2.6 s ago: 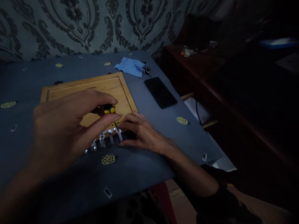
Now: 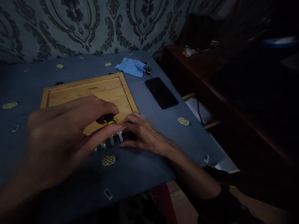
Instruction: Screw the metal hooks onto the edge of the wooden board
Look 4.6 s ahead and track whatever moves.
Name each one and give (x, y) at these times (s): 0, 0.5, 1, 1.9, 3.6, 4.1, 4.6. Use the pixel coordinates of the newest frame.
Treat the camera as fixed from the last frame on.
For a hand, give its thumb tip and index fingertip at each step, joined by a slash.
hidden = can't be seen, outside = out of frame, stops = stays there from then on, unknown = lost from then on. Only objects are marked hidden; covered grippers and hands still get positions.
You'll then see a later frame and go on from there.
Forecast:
left hand: (120, 123)/(116, 113) (114, 119)/(118, 109) unknown

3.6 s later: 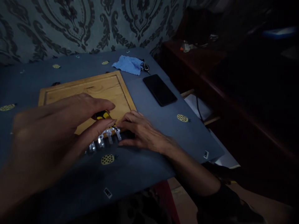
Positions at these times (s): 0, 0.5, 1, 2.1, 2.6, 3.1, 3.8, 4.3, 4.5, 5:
yellow and black screwdriver: (106, 116) (107, 119) (110, 122) (100, 113) (107, 116) (111, 118) (109, 115) (103, 113) (105, 115) (105, 116)

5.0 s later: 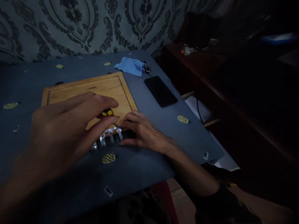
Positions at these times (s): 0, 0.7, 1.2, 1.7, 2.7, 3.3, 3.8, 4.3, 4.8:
left hand: (114, 115)/(117, 106) (116, 115)/(115, 106) (114, 117)/(112, 110) (114, 115)/(112, 109) (116, 117)/(114, 110) (120, 120)/(117, 113) (118, 119)/(117, 111) (121, 121)/(118, 111) (121, 122)/(115, 114)

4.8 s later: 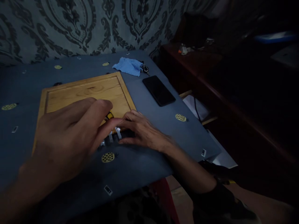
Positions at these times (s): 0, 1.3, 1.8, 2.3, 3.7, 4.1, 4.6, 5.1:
yellow and black screwdriver: (109, 116) (112, 113) (115, 120) hidden (112, 121) hidden hidden hidden
left hand: (118, 121)/(113, 113) (117, 114)/(120, 115) (123, 75)/(125, 98) (143, 88)/(139, 115) (122, 81)/(126, 105) (125, 86)/(128, 106) (130, 87)/(134, 102) (121, 78)/(127, 97)

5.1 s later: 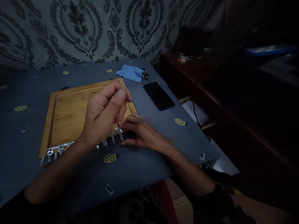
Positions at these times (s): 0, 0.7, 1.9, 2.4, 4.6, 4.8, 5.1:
yellow and black screwdriver: hidden (128, 107) (138, 118) (133, 123) hidden hidden hidden
left hand: (125, 85)/(131, 101) (99, 92)/(109, 84) (123, 140)/(118, 131) (120, 135)/(118, 126) unknown
right hand: (119, 144)/(118, 131) (121, 123)/(118, 105) (130, 123)/(123, 120) (122, 128)/(118, 121) (118, 144)/(120, 132) stops

